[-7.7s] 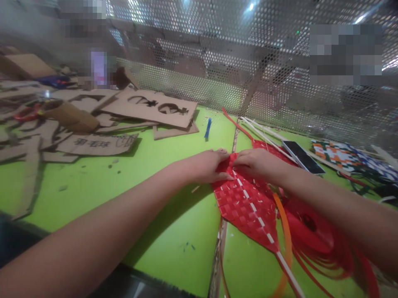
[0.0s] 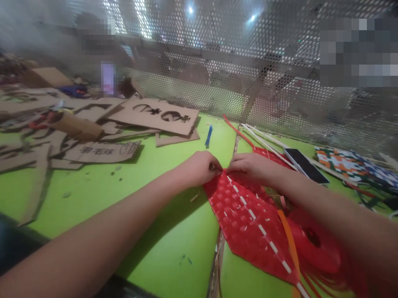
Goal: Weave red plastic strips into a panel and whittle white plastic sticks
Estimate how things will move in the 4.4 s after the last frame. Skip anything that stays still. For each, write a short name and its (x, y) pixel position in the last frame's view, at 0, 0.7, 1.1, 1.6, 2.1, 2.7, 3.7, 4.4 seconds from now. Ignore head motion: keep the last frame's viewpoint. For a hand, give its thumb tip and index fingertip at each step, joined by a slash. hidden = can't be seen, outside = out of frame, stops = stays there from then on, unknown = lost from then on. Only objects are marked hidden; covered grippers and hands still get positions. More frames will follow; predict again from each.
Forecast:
red woven panel with white stick handle: (250, 220) (252, 222) (248, 235) (251, 241) (259, 232) (252, 230) (255, 226) (253, 217)
left hand: (218, 172)/(222, 173) (224, 178)/(221, 175) (227, 178)/(223, 176) (231, 187)/(226, 188) (244, 174)/(232, 183) (245, 175)/(232, 184) (243, 170)/(231, 179) (232, 162)/(225, 173)
right hand: (229, 174)/(225, 176) (229, 173)/(225, 171) (232, 174)/(234, 176) (237, 191)/(241, 185) (244, 176)/(242, 173) (243, 180)/(235, 180) (242, 179)/(237, 181) (249, 174)/(240, 166)

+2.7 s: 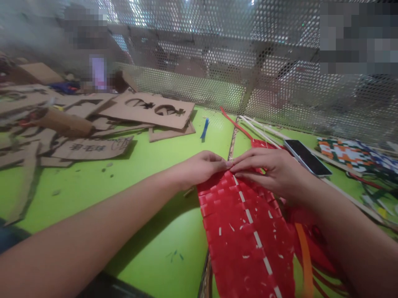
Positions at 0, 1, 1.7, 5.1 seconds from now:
red woven panel with white stick handle: (248, 225) (250, 221) (250, 212) (246, 210)
left hand: (241, 168)/(228, 178) (239, 163)/(227, 173) (228, 155)/(221, 166) (219, 166)/(217, 170)
right hand: (239, 174)/(230, 174) (237, 172)/(233, 175) (245, 167)/(235, 158) unknown

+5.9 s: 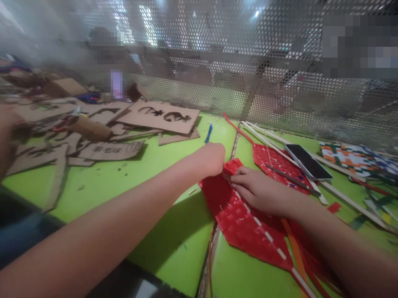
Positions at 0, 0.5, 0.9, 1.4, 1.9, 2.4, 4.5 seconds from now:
left hand: (225, 171)/(220, 167) (222, 172)/(222, 170) (220, 171)/(219, 171) (226, 175)/(227, 167) (229, 178)/(225, 166) (222, 173)/(216, 174) (229, 181)/(227, 171)
right hand: (232, 184)/(231, 192) (235, 186)/(236, 196) (234, 187)/(231, 193) (238, 190)/(225, 187) (238, 190)/(229, 193) stops

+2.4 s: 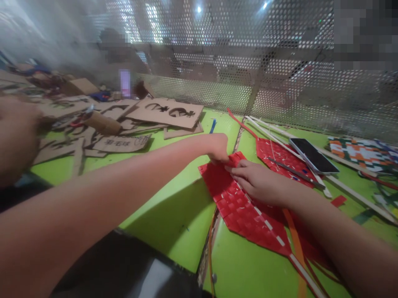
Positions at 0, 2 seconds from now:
left hand: (224, 165)/(218, 166) (230, 173)/(229, 164)

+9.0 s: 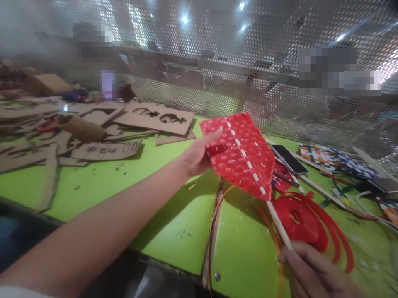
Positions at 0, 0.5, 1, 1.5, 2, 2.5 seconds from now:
red woven panel with white stick handle: (240, 153) (238, 150) (241, 139) (220, 129) (221, 132) (222, 131)
left hand: (223, 133)/(227, 140) (229, 150)/(231, 150) (233, 145)/(237, 149) (225, 143)/(231, 144) (225, 146)/(231, 146) (229, 148)/(234, 149)

